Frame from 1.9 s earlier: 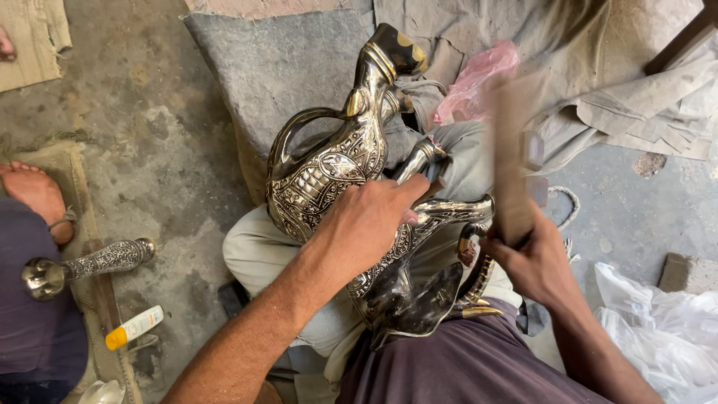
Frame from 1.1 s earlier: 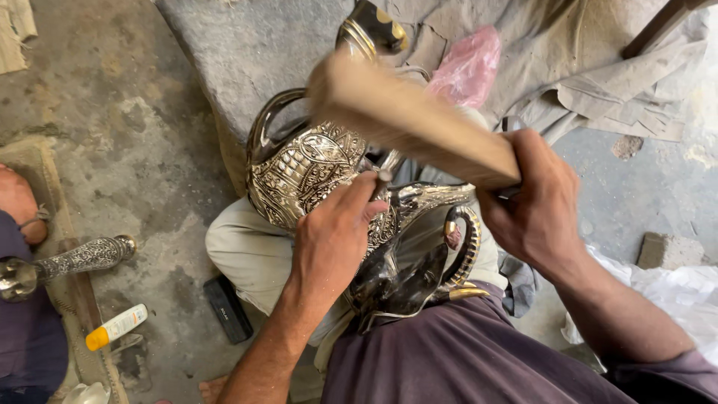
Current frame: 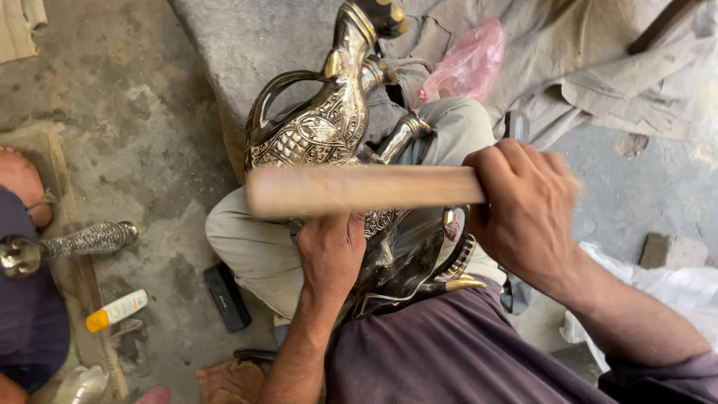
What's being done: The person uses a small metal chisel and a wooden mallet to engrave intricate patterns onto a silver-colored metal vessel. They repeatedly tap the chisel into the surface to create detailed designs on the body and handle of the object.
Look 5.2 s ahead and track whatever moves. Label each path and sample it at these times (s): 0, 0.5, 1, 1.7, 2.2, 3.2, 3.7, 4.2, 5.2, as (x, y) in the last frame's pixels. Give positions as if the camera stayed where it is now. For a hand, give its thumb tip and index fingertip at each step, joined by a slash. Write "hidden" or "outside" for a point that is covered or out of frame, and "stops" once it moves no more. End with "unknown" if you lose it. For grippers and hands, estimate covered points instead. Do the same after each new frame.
wooden mallet stick: (409, 187) (397, 134) (372, 151) (387, 110) (334, 150) (414, 200) (513, 158) (464, 179) (434, 158)
small metal chisel: hidden (320, 206) (344, 187) (340, 173) (330, 193) (382, 172) (408, 161) (413, 172) (333, 222)
left hand: (366, 205)/(355, 194) (348, 194)/(331, 196) (355, 188)/(344, 177) (360, 184)/(343, 164) (353, 194)/(340, 190) (338, 193)/(313, 186) (402, 182)/(411, 152) (387, 176)/(409, 169) (354, 221)/(339, 214)
right hand: (474, 175)/(475, 161) (460, 168)/(470, 130) (463, 170)/(448, 136) (463, 156)/(463, 125) (438, 156)/(420, 131) (475, 168)/(482, 146) (486, 221)/(505, 210) (467, 229)/(490, 219) (468, 209)/(491, 176)

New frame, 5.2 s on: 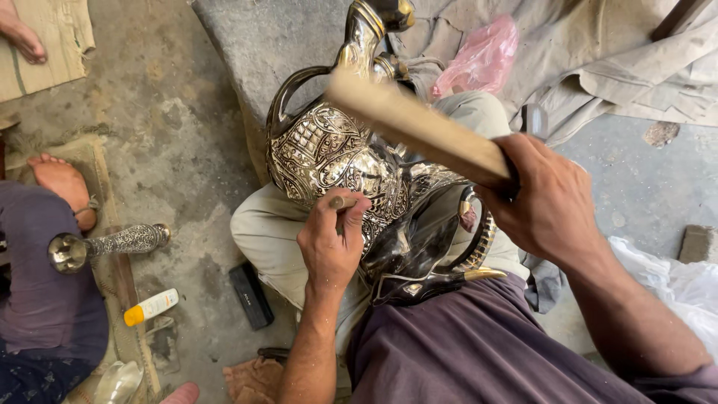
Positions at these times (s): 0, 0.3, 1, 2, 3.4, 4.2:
wooden mallet stick: (438, 137) (407, 183) (438, 173) (480, 174) (464, 135) (557, 157)
small metal chisel: (343, 203) (339, 225) hidden (396, 179) (354, 189) (403, 182)
left hand: (363, 201)/(349, 195) (359, 197)/(347, 189) (373, 201)/(360, 185) (378, 182)/(402, 172) (373, 192)/(358, 180) (376, 179)/(397, 176)
right hand: (476, 185)/(496, 149) (449, 166)/(433, 147) (488, 174)/(481, 157) (512, 197)/(523, 189) (498, 170)/(504, 139) (498, 200)/(518, 180)

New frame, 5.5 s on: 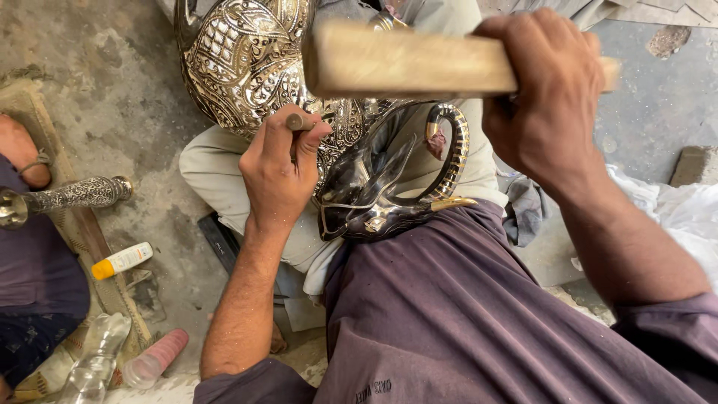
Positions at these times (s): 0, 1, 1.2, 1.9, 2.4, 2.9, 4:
wooden mallet stick: (460, 65) (531, 44) (476, 47) (524, 98) (507, 88) (517, 59) (497, 93)
small metal chisel: (301, 121) (315, 125) (319, 117) (377, 118) (349, 116) (321, 129) (333, 116)
left hand: (325, 123)/(306, 118) (333, 125)/(316, 116) (335, 124)/(318, 111) (356, 123)/(367, 106) (327, 118)/(350, 107) (339, 132)/(321, 123) (344, 126)/(341, 113)
right hand: (490, 73)/(485, 38) (469, 70)/(486, 69) (497, 62)/(485, 30) (473, 144)/(491, 109) (480, 126)/(481, 100) (491, 88)/(490, 64) (509, 126)/(521, 103)

